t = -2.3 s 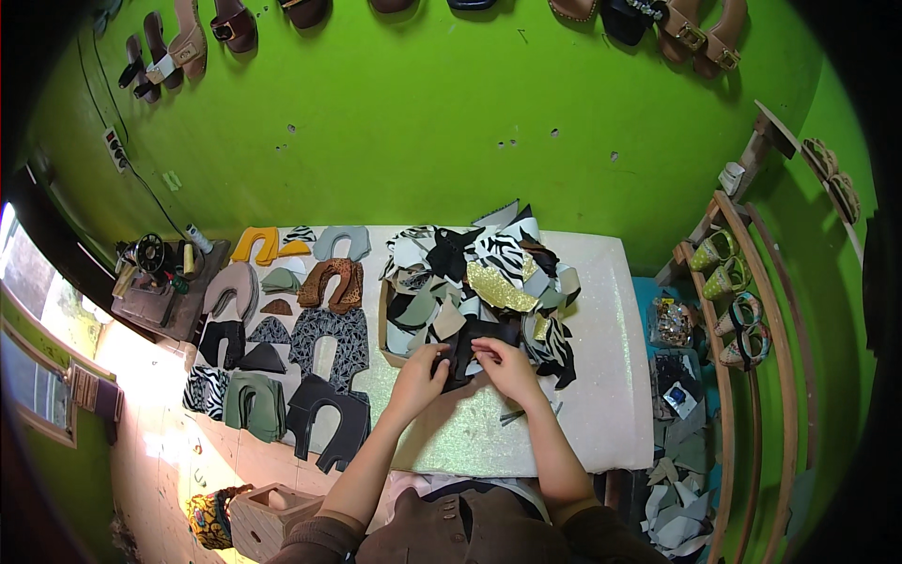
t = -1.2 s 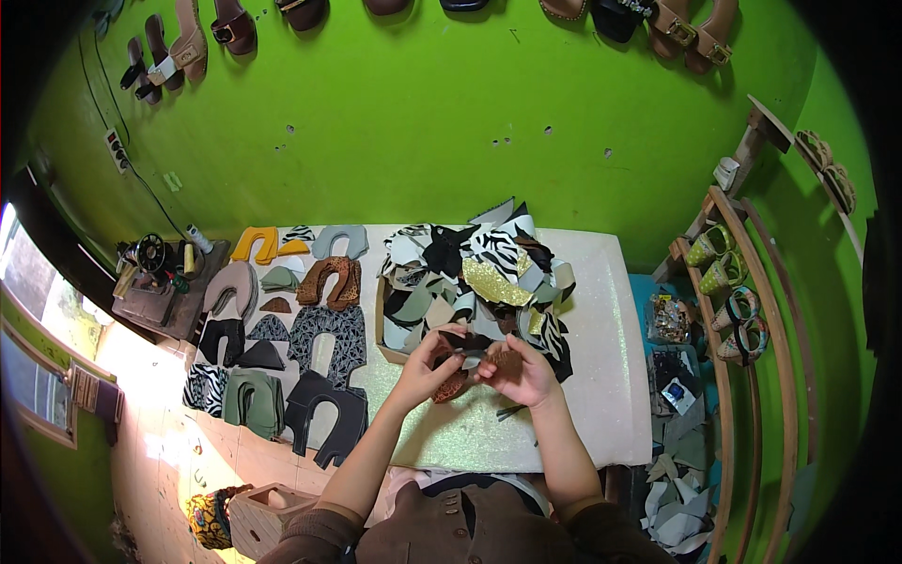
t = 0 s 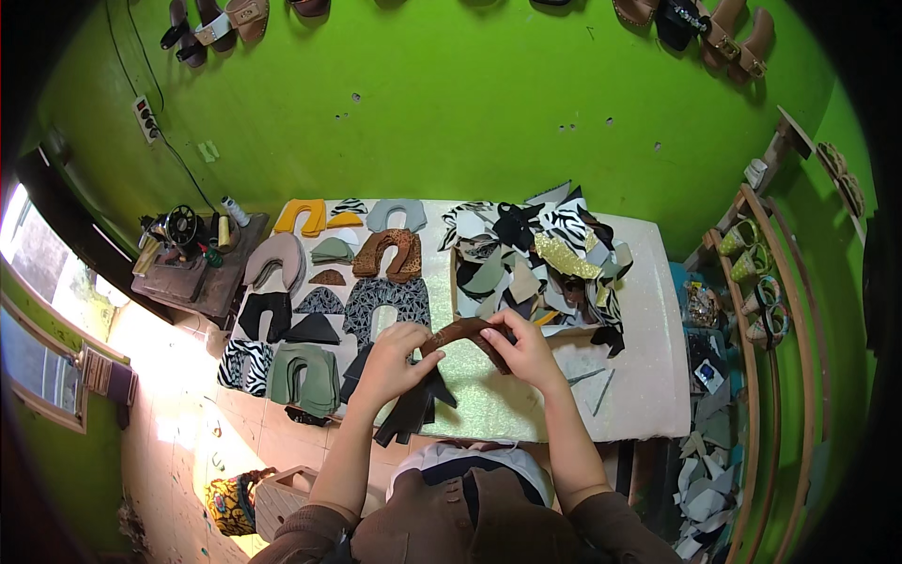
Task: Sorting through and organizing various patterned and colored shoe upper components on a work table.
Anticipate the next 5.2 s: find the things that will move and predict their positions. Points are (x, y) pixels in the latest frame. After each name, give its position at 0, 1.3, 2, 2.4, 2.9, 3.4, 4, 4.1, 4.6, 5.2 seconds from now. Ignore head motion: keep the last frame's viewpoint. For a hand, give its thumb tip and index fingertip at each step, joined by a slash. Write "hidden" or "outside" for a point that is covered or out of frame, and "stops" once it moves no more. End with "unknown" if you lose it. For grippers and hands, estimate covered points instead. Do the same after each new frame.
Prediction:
leopard-print shoe upper: (464, 331) (401, 355) (423, 350) stops
left hand: (443, 359)/(432, 345) (401, 345)/(401, 338) (431, 367)/(419, 334) (422, 367)/(417, 339) (424, 370)/(420, 336) (418, 354)/(414, 329) (401, 338)/(419, 334) (398, 333)/(421, 335) (404, 347)/(427, 341) (418, 354)/(426, 348)
right hand: (485, 334)/(489, 329) (486, 346)/(498, 340) (448, 358)/(438, 368) (454, 379)/(453, 389) (458, 375)/(456, 376) (451, 378)/(448, 376) (456, 369)/(471, 364) (451, 369)/(466, 364) (441, 353)/(452, 353) (462, 363)/(464, 346)

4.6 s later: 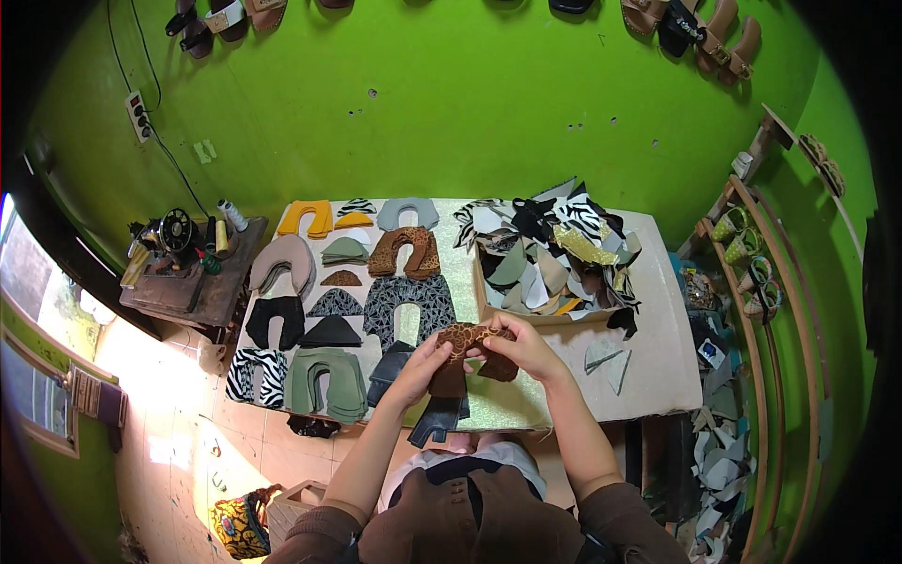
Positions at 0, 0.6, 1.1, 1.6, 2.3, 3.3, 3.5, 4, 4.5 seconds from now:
leopard-print shoe upper: (467, 343) (465, 345) (482, 361) (469, 368) (402, 282) (407, 250) (412, 252) (411, 250) (408, 245)
left hand: (444, 340)/(463, 333) (457, 346)/(462, 341) (468, 355)/(473, 353) (441, 365)/(449, 353) (382, 288)/(387, 289) (408, 257)/(409, 233) (408, 258)/(411, 239) (411, 265)/(412, 243) (427, 266)/(428, 247)
right hand: (484, 342)/(495, 341) (499, 353)/(497, 336) (513, 376)/(507, 372) (499, 370)/(477, 357) (431, 287)/(428, 279) (416, 255)/(419, 231) (422, 256)/(422, 237) (418, 263)/(424, 241) (430, 264)/(431, 242)

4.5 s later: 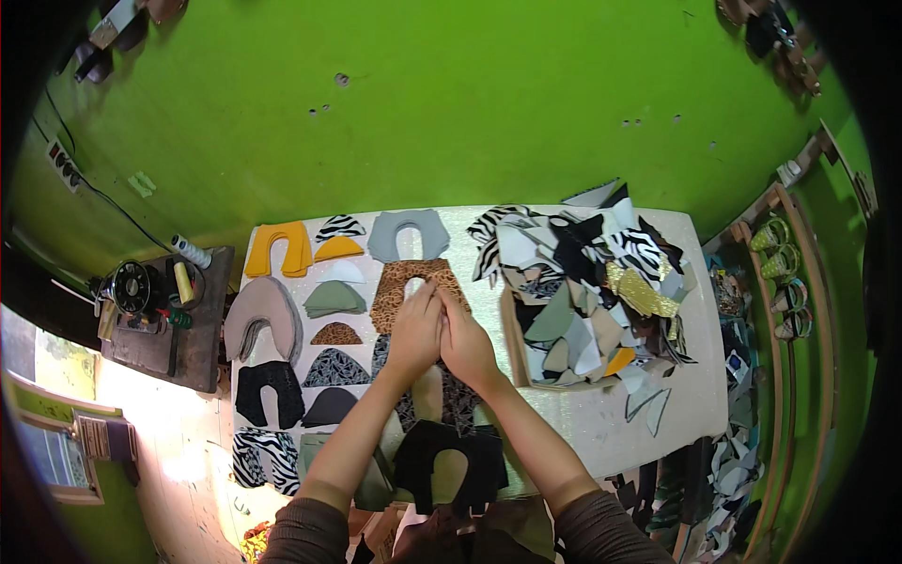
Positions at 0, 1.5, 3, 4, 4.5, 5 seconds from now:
zebra-print shoe upper: (636, 250) (644, 272) hidden hidden hidden hidden
left hand: (444, 316)/(443, 291) (673, 312)/(651, 275) (596, 326)/(572, 294) (638, 340)/(608, 283) (616, 343)/(603, 297) (593, 313)/(579, 283)
right hand: (450, 320)/(449, 289) (673, 300)/(659, 284) (656, 279)/(655, 263) (657, 293)/(643, 277) (640, 325)/(636, 311) (658, 324)/(658, 297)

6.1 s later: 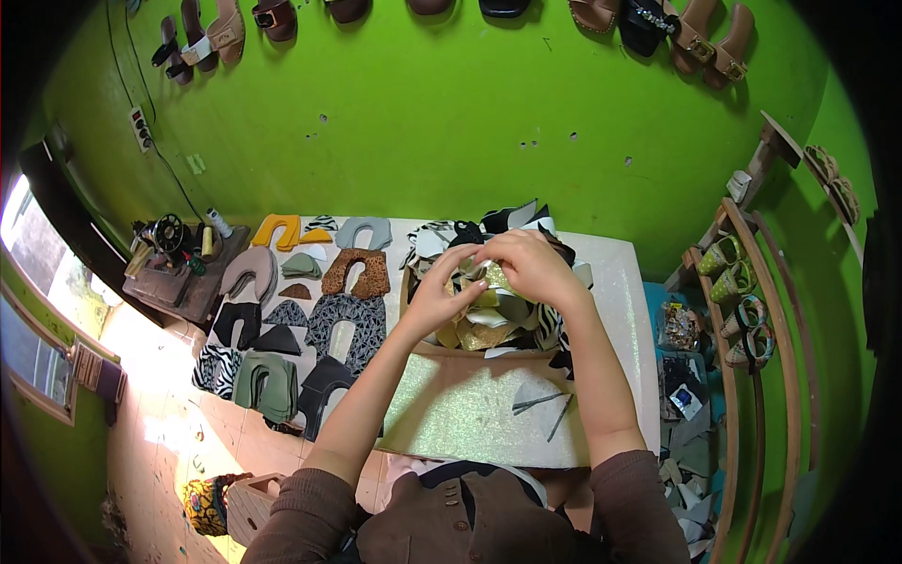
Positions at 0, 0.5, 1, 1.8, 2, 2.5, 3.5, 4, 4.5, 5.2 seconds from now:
gold glitter shoe upper: (488, 276) (486, 257) (434, 344) (414, 404) (415, 396) (421, 397) (431, 397) (434, 397) stops
gold glitter shoe upper: hidden hidden hidden (487, 328) (487, 328) (487, 328) (487, 328) (487, 328) (482, 317) (501, 280)
left hand: (481, 280)/(473, 246) (460, 279)/(457, 268) (409, 356)/(408, 334) (407, 417)/(409, 395) (428, 410)/(428, 386) (417, 400)/(419, 389) (420, 405)/(417, 383) (428, 407)/(428, 385) (463, 333)/(465, 315) (465, 272)/(466, 248)
right hand: (504, 262)/(483, 260) (518, 236)/(501, 221) (462, 345)/(461, 329) (455, 417)/(468, 393) (439, 412)/(443, 385) (453, 404)/(454, 388) (448, 402)/(448, 393) (438, 413)/(435, 392) (491, 321)/(512, 307) (522, 257)/(510, 247)

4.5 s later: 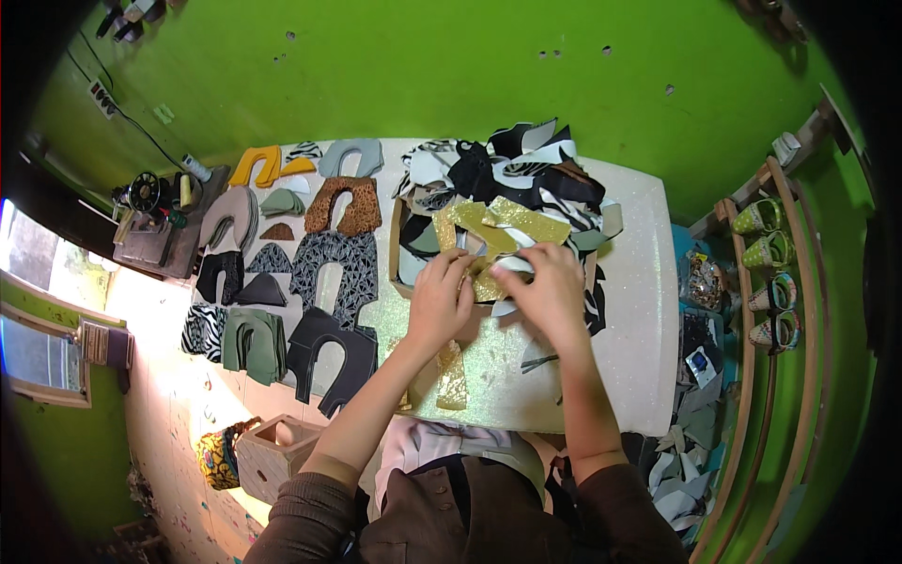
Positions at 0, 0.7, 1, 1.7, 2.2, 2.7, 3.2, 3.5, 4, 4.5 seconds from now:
gold glitter shoe upper: (490, 262) (517, 226) (501, 274) (426, 362) (430, 362) (430, 362) (431, 359) (425, 361) (424, 362) (413, 372)
gold glitter shoe upper: (447, 230) (447, 230) (447, 230) (447, 230) (447, 230) (447, 230) (447, 230) (447, 230) (447, 230) (448, 248)
left hand: (466, 283)/(470, 261) (468, 215)/(470, 183) (495, 278)/(494, 259) (390, 346)/(399, 351) (396, 348)/(403, 346) (395, 359)/(395, 343) (422, 359)/(425, 331) (423, 356)/(425, 327) (429, 359)/(427, 325) (427, 290)/(425, 258)
right hand: (501, 271)/(527, 252) (545, 199)/(529, 183) (527, 237)/(508, 222) (455, 359)/(449, 350) (460, 361)/(459, 346) (462, 360)/(466, 345) (443, 354)/(444, 332) (439, 355)/(441, 330) (437, 360)/(438, 334) (462, 271)/(472, 249)

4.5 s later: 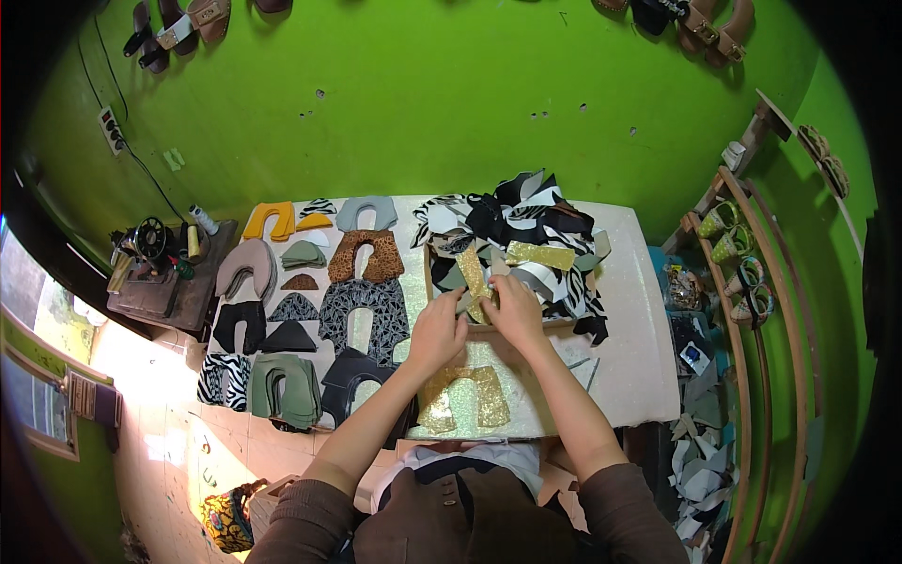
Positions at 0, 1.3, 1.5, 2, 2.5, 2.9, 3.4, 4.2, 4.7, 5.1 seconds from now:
gold glitter shoe upper: (475, 282) (468, 297) (464, 308) (466, 381) (471, 387) (465, 387) (469, 385) (465, 401) stops
gold glitter shoe upper: hidden (504, 295) (504, 295) (504, 295) (504, 295) (504, 295) (504, 295) (496, 298) (502, 282) (489, 269)
left hand: (462, 318)/(459, 291) (460, 290)/(454, 282) (444, 293)/(439, 286) (436, 369)/(433, 367) (436, 377)/(434, 377) (428, 375)/(429, 371) (438, 376)/(432, 367) (469, 353)/(471, 334) (495, 301)/(491, 272) (478, 251)/(470, 247)
right hand: (488, 300)/(495, 280) (470, 314)/(470, 276) (474, 325)/(477, 311) (485, 374)/(486, 360) (489, 378)/(483, 369) (488, 378)/(486, 367) (490, 376)/(492, 353) (513, 318)/(518, 295) (519, 282)/(521, 268) (511, 263)/(511, 251)

